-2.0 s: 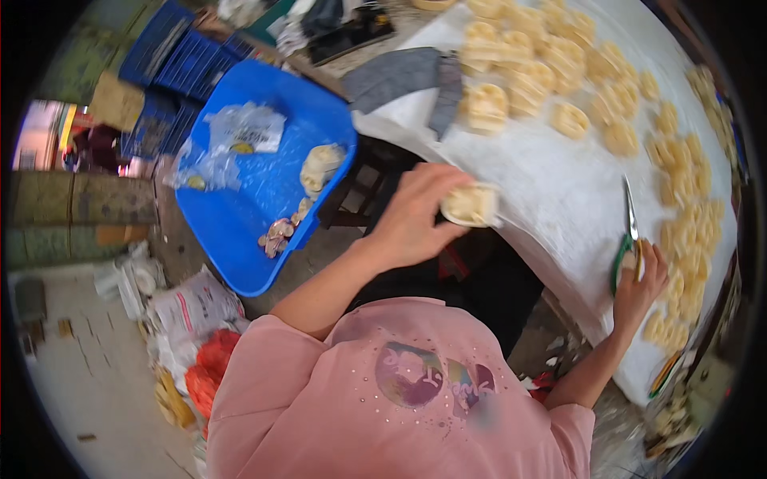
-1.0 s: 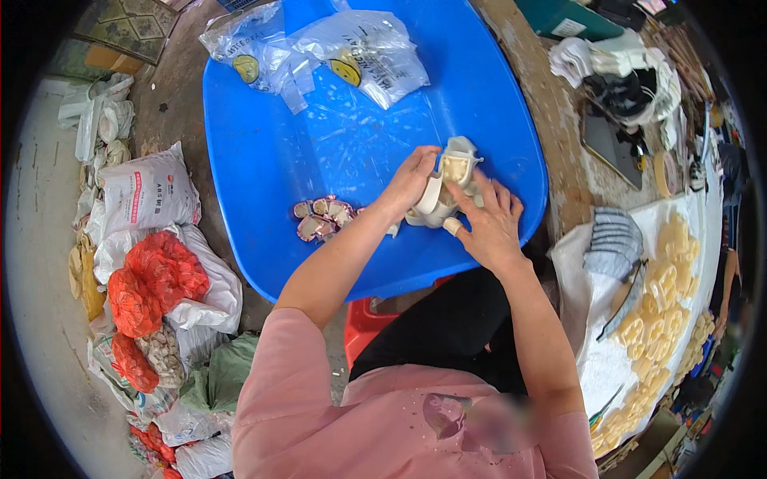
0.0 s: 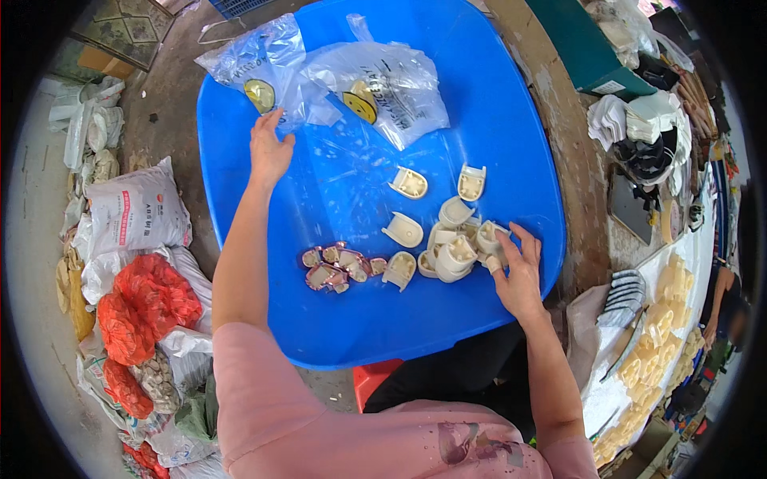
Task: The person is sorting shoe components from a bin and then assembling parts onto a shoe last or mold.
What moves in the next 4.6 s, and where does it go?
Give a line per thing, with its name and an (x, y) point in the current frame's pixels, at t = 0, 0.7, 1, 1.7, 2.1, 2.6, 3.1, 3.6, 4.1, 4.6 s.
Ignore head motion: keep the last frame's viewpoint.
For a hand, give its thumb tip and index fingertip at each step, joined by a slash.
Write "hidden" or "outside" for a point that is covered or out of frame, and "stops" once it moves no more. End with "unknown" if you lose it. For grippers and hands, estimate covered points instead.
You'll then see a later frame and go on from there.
clear smiley-face plastic bag: (255, 74) (437, 251) (446, 264) (419, 273) (450, 270) (392, 267) (334, 205) (331, 194) (328, 218) (324, 216)
cream plastic heel piece: (471, 182) (471, 182) (471, 182) (471, 182) (471, 182) (471, 182) (471, 182) (471, 182) (465, 177) (426, 170)
left hand: (288, 135)/(280, 110) (418, 290)/(410, 275) (428, 309)/(422, 279) (431, 347)/(427, 341) (441, 358)/(445, 354) (328, 380)/(338, 369) (271, 264)/(273, 248) (307, 216)/(319, 204) (273, 209)/(294, 192) (258, 203)/(277, 187)
right hand: (497, 265)/(498, 234) (444, 335)/(461, 302) (498, 329)/(502, 315) (539, 350)/(568, 345) (477, 327)/(479, 316) (497, 310)/(515, 267) (455, 220)/(437, 173) (464, 204)/(453, 174) (478, 188)/(453, 174) (417, 190)/(419, 162)

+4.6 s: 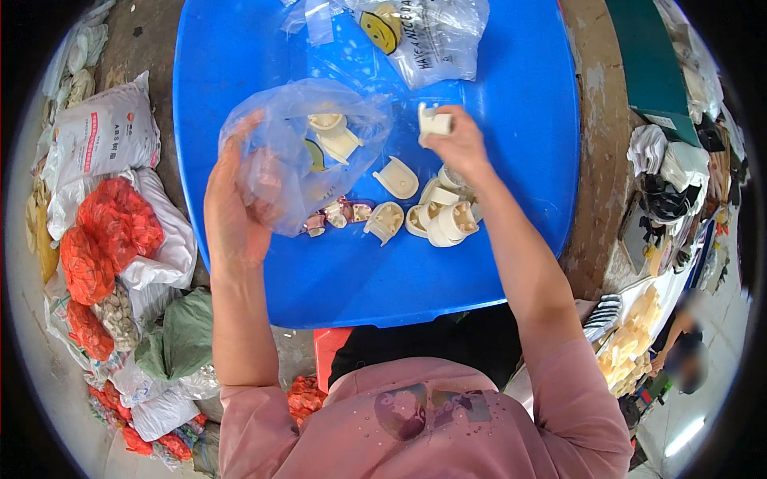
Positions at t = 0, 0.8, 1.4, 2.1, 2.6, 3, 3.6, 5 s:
clear smiley-face plastic bag: (306, 150) (291, 138) (293, 136) (284, 139) (305, 142) (395, 95) (338, 159) (338, 155)
cream plastic heel piece: (397, 178) (397, 178) (411, 169) hidden hidden hidden hidden hidden
cream plastic heel piece: (383, 222) (383, 222) (383, 222) (370, 166) hidden hidden hidden hidden
left hand: (230, 136)/(257, 116) (194, 130)/(231, 94) (209, 116)/(246, 85) (176, 106)/(209, 70) (201, 97)/(245, 55) (270, 11)/outside (276, 92)/(276, 66) (237, 77)/(260, 45)
right hand: (419, 143)/(427, 111) (446, 174)/(447, 153) (414, 177)/(398, 143) (392, 171)/(382, 140) (456, 207)/(440, 166) (452, 251)/(445, 218) (501, 221)/(508, 187) (361, 223)/(345, 211)

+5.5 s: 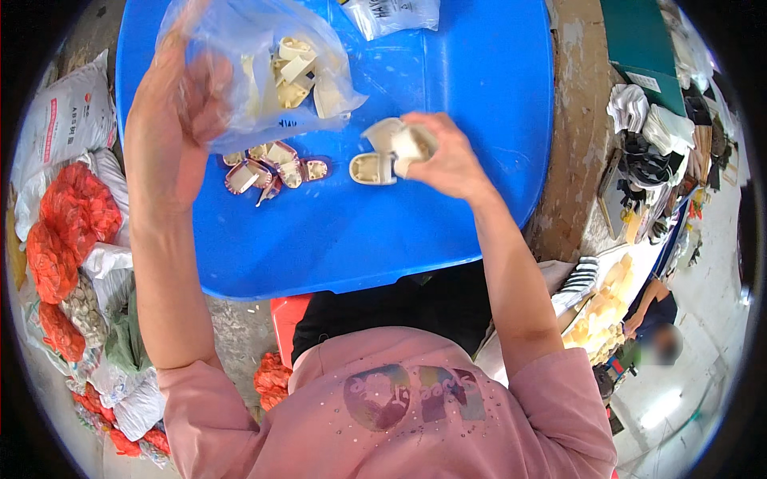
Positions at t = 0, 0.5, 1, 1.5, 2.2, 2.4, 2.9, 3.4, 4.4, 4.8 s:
clear smiley-face plastic bag: (270, 74) (246, 83) (258, 84) (250, 83) (249, 84) (248, 91) (243, 93) (244, 99) (295, 82) (355, 97)
cream plastic heel piece: hidden hidden (388, 130) (388, 130) (403, 109) (387, 112) (410, 106) (278, 70) hidden hidden
left hand: (176, 41)/(211, 4) (139, 71)/(166, 35) (140, 69)/(176, 35) (120, 83)/(155, 44) (120, 109)/(134, 75) (128, 112)/(128, 82) (132, 124)/(138, 107) (160, 132)/(190, 121) (129, 31)/(168, 15) outside
right hand: (408, 161)/(403, 118) (318, 138)/(317, 73) (422, 150)/(427, 127) (425, 141)/(386, 105) (422, 142)/(418, 113) (417, 135)/(392, 100) (417, 126)/(415, 98) (261, 62)/(256, 53) (359, 118)/(394, 41) (390, 123)/(431, 67)

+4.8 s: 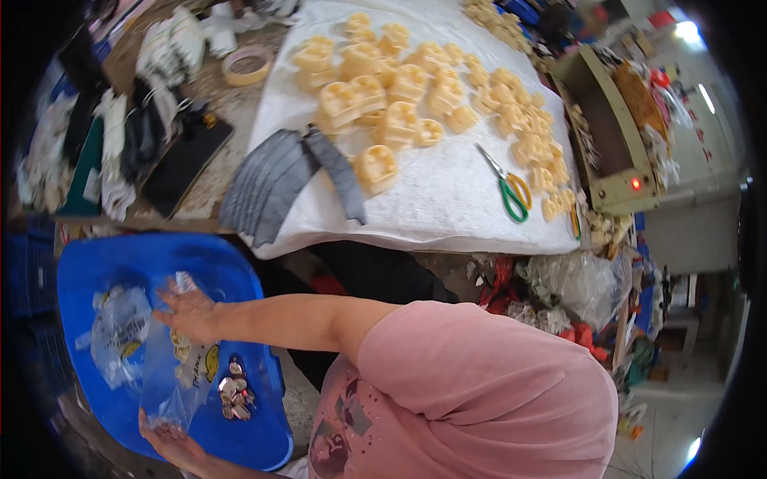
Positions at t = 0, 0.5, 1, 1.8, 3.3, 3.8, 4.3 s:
clear smiley-face plastic bag: (180, 359) (185, 358) (204, 349) (258, 358) (195, 344) (205, 353) (195, 343)
left hand: (139, 428)/(136, 411) (136, 405)/(142, 395) (126, 385)/(143, 399) (214, 367)/(209, 371) (175, 405)/(173, 392) (189, 424)/(186, 402) (182, 404)/(179, 382)
right hand: (192, 338)/(158, 312) (210, 334)/(176, 315) (221, 322)/(197, 307) (308, 319)/(287, 306) (247, 334)/(228, 326) (236, 308)/(228, 309) (211, 302)/(191, 308)

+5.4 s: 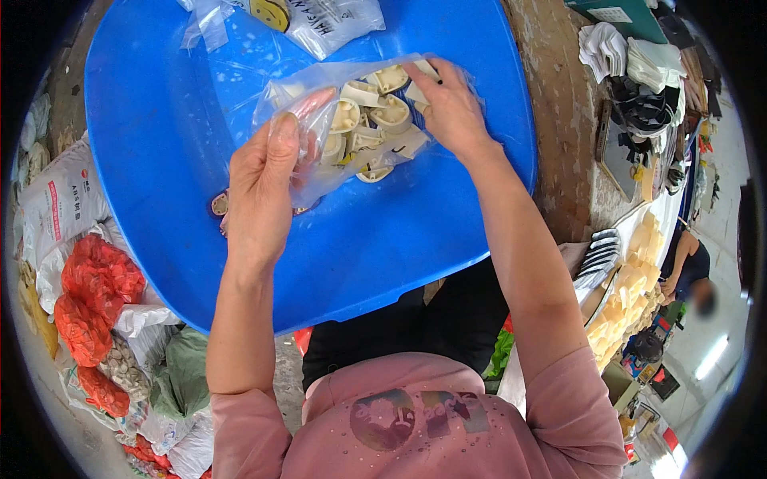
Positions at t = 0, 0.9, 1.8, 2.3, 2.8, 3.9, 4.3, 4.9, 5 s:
clear smiley-face plastic bag: (354, 129) (354, 126) (352, 131) (341, 133) (340, 135) (339, 139) (331, 140) (336, 137) (329, 138)
left hand: (290, 121)/(317, 110) (278, 128)/(303, 112) (264, 129)/(290, 113) (229, 141)/(258, 117) (218, 152)/(245, 126) (229, 151)/(255, 127) (224, 158)/(255, 133) (219, 150)/(255, 128) (222, 150)/(256, 133)
right hand: (434, 103)/(410, 65) (421, 142)/(399, 120) (403, 103)/(381, 74) (374, 154)/(356, 145) (374, 153)/(353, 144) (335, 157)/(308, 125) (362, 147)/(342, 132) (360, 148)/(326, 132) (345, 157)/(310, 142)

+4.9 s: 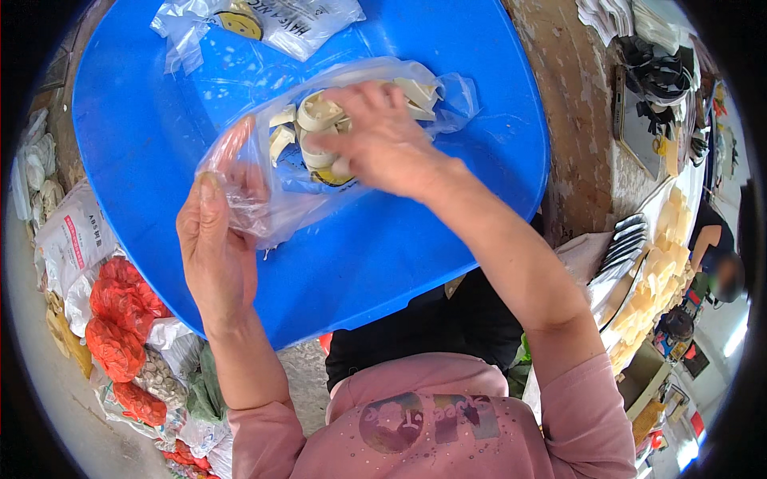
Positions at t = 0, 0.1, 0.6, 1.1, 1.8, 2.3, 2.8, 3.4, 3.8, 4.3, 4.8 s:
clear smiley-face plastic bag: (318, 146) (318, 145) (322, 140) (321, 125) (293, 125) (289, 133) (273, 206) (342, 179) (374, 159) (370, 155) (360, 168)
cream plastic heel piece: (376, 171) (376, 171) (376, 171) (376, 171) (390, 184) hidden hidden hidden hidden hidden hidden
left hand: (198, 184)/(234, 151) (201, 183)/(237, 155) (202, 190)/(242, 155) (179, 125)/(217, 79) (138, 182)/(167, 128) (175, 215)/(198, 174) (161, 206)/(193, 166) (357, 188)/(357, 143) (389, 226)/(386, 171) (359, 167)/(370, 173) (330, 177)/(336, 171)
right hand: (358, 148)/(319, 136) (343, 159)/(304, 148) (374, 146)/(330, 130) (406, 170)/(381, 151) (402, 200)/(396, 179) (414, 60)/(418, 29) (376, 201)/outside (395, 226)/(380, 188) (327, 244)/(297, 221) (374, 249)/(358, 228) (332, 131)/(319, 160)

